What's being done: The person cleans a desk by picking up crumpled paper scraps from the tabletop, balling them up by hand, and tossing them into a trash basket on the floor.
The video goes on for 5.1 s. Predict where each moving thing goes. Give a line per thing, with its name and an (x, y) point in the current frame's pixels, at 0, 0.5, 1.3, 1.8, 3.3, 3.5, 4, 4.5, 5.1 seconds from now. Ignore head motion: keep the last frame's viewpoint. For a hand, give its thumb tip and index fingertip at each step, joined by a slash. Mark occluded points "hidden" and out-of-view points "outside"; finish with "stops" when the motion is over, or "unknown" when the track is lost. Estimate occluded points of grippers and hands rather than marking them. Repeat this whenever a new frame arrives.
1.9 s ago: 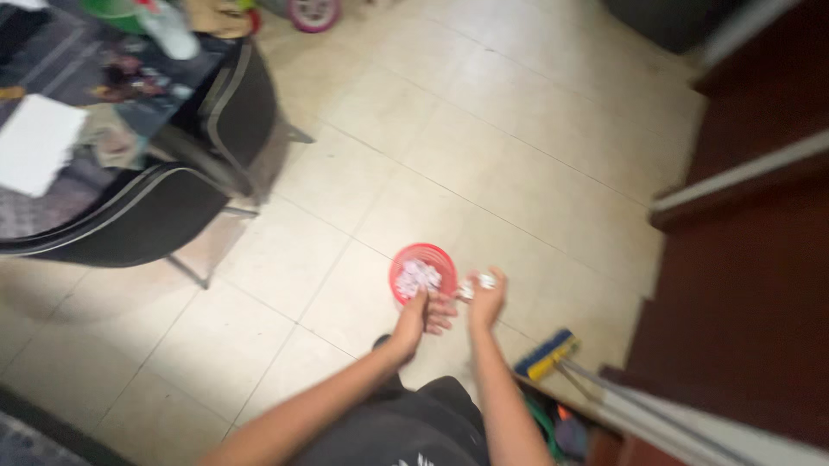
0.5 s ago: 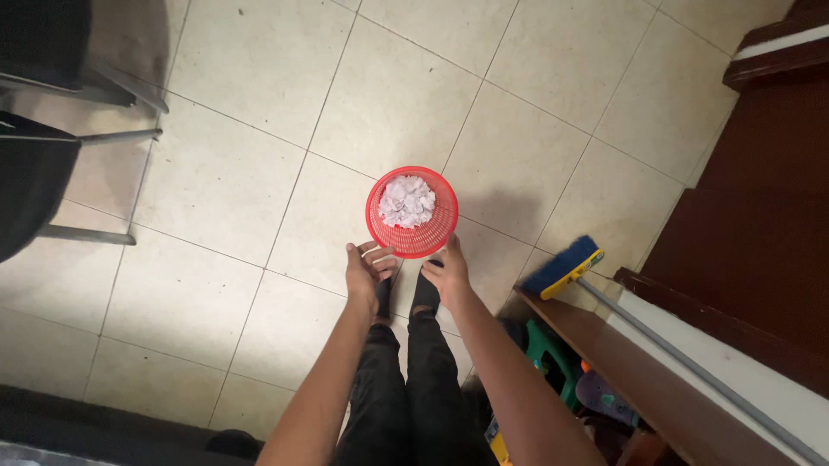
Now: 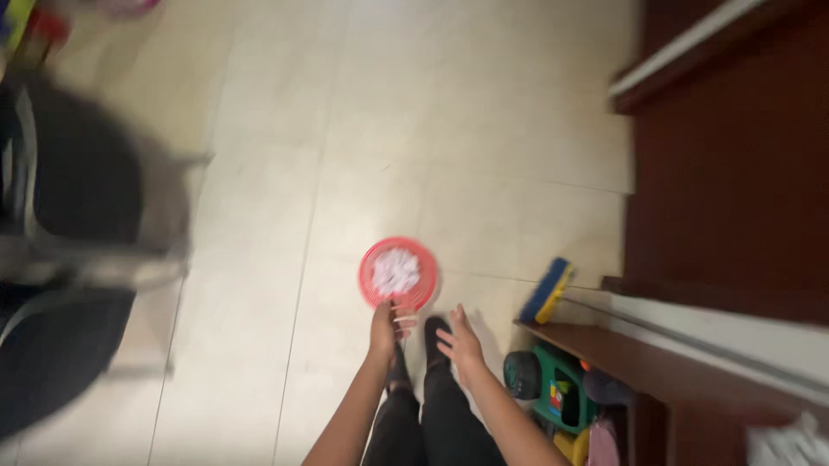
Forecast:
crumpled white paper scrap: hidden outside outside outside outside outside (519, 384) (437, 378) hidden
left hand: (383, 301)/(397, 301) (547, 336)/(553, 330) outside outside outside outside/(747, 444) (535, 405)/(521, 362) (388, 360)/(387, 332) (339, 334)/(349, 326)
right hand: (458, 312)/(460, 305) (577, 357)/(577, 338) outside outside outside outside (549, 429)/(539, 403) (435, 377)/(421, 369) (389, 296)/(387, 311)

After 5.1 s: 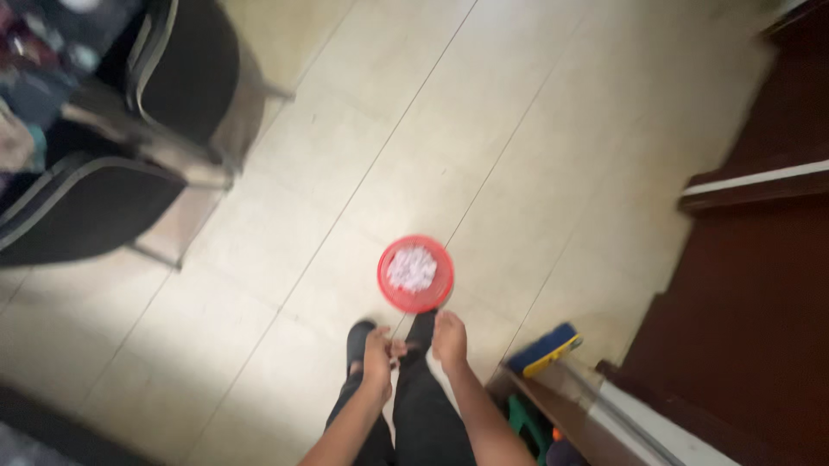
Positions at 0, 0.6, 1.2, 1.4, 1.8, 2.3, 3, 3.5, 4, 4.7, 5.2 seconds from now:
crumpled white paper scrap: outside outside outside outside outside outside outside outside outside (594, 384) (509, 350)
left hand: (383, 333)/(393, 328) (383, 307)/(386, 305) (400, 328)/(407, 320) (410, 337)/(416, 327) (498, 376)/(504, 372) outside outside outside outside outside (534, 405)/(552, 410)
right hand: (441, 315)/(436, 328) (431, 290)/(431, 295) (426, 332)/(410, 326) (424, 353)/(410, 347) (523, 415)/(509, 397) outside outside outside outside outside (598, 463)/(587, 439)

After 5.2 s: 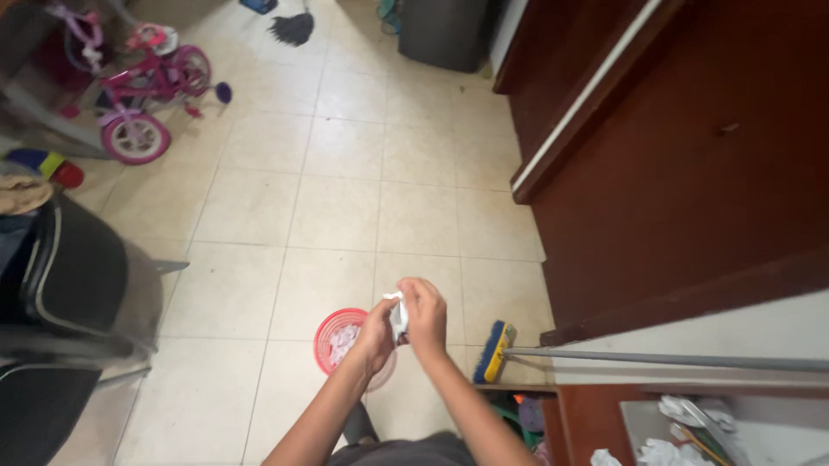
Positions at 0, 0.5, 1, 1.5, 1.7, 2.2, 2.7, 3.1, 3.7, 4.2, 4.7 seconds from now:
crumpled white paper scrap: (394, 303) (316, 348) (298, 389) (309, 381) (313, 379) (322, 372) hidden hidden hidden hidden hidden
crumpled white paper scrap: (402, 320) (362, 299) (333, 320) (317, 332) hidden hidden hidden hidden hidden hidden hidden
crumpled white paper scrap: (605, 458) (605, 458) (605, 458) (605, 458) (605, 458) (605, 458) (605, 458) (605, 458) (605, 458) outside outside
left hand: (391, 300)/(407, 300) (289, 342)/(296, 321) (263, 355)/(280, 364) (283, 360)/(290, 355) (278, 375)/(293, 372) (284, 337)/(297, 339) (293, 352)/(313, 353) (283, 354)/(297, 351) (493, 403)/(501, 406) outside outside
right hand: (404, 283)/(401, 280) (364, 269)/(347, 285) (318, 318)/(324, 336) (336, 322)/(342, 331) (319, 334)/(325, 340) (305, 334)/(292, 338) (311, 340)/(300, 355) (301, 349)/(294, 351) (511, 430)/(512, 417) outside outside

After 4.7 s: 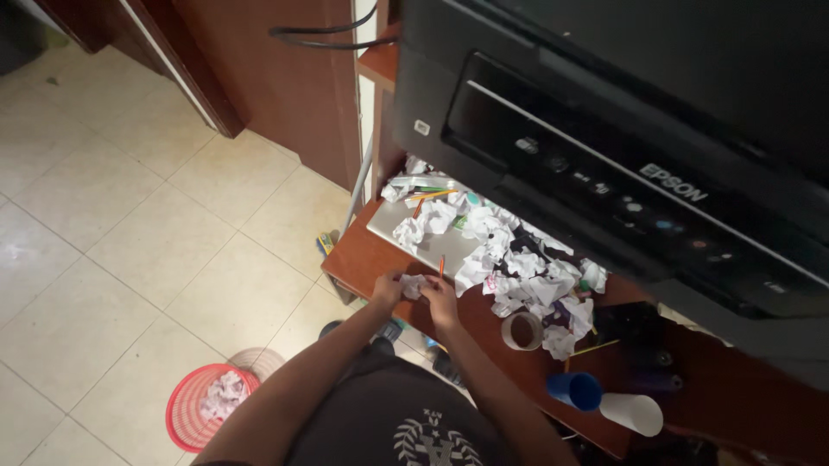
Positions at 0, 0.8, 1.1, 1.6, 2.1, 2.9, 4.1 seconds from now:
crumpled white paper scrap: (413, 286) (391, 306) (316, 334) (239, 413) outside hidden hidden
left hand: (407, 282)/(412, 272) (391, 299)/(373, 280) (322, 357)/(303, 337) outside/(202, 460) outside outside (403, 284)/(403, 279)
right hand: (422, 285)/(421, 276) (388, 284)/(384, 285) (315, 331)/(324, 341) (171, 419)/(199, 428) outside outside/(172, 459) (431, 287)/(429, 280)

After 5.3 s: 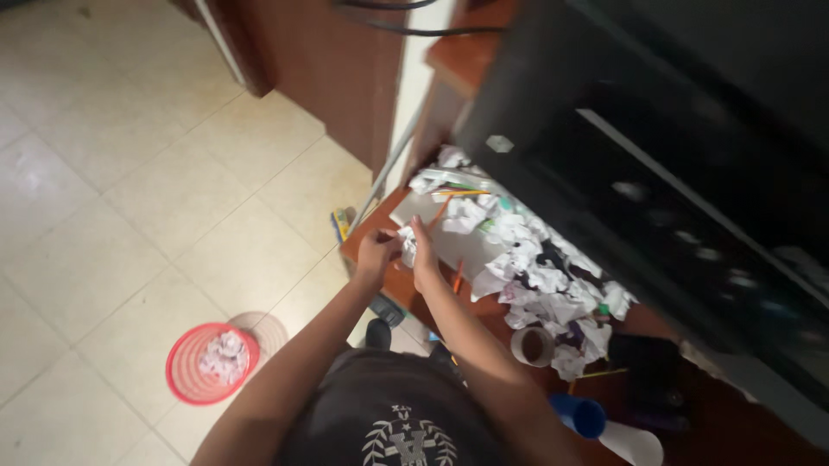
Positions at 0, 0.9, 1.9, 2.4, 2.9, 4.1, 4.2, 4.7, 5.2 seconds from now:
crumpled white paper scrap: (408, 243) (154, 417) (152, 423) (114, 431) hidden hidden hidden hidden hidden
crumpled white paper scrap: (490, 278) hidden hidden hidden hidden (536, 290) (541, 290) (530, 296) (540, 297)
left hand: (400, 241)/(396, 235) (142, 428)/(123, 433) outside/(138, 461) (133, 461)/(148, 445) (149, 426)/(170, 412) (530, 294)/(545, 281) (534, 297)/(554, 287) (536, 296)/(537, 270) (557, 287)/(548, 285)
right hand: (417, 221)/(406, 229) (104, 415)/(137, 428) (133, 402)/(138, 423) (143, 399)/(180, 388) (153, 396)/(179, 384) (531, 321)/(546, 300) (533, 321)/(547, 298) (553, 310)/(558, 295) (567, 301)/(565, 295)

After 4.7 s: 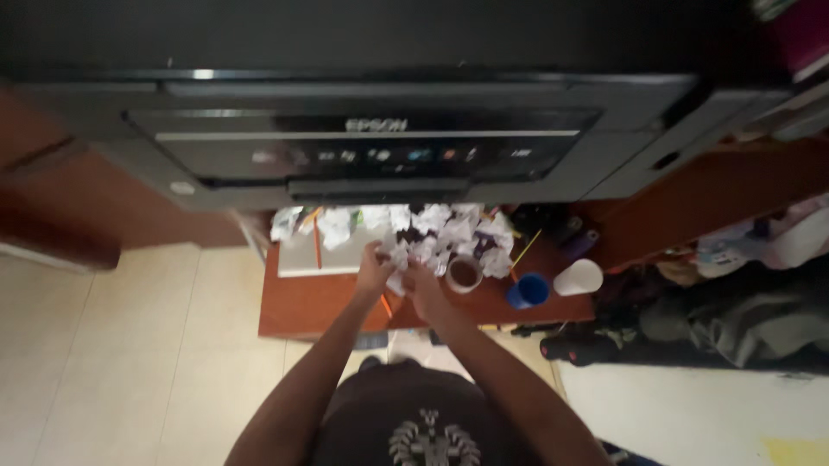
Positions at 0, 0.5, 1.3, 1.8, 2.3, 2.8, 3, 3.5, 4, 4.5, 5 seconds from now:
crumpled white paper scrap: (395, 269) (392, 267) hidden hidden outside outside outside outside hidden hidden hidden
left hand: (393, 268)/(380, 248) (387, 254)/(385, 256) (240, 334)/(240, 329) outside outside outside outside outside outside (278, 455)/(291, 434) (429, 330)/(428, 313)
right hand: (403, 271)/(402, 255) (399, 258)/(397, 254) (271, 327)/(285, 337) outside outside outside outside outside outside (301, 430)/(295, 420) (458, 335)/(460, 315)

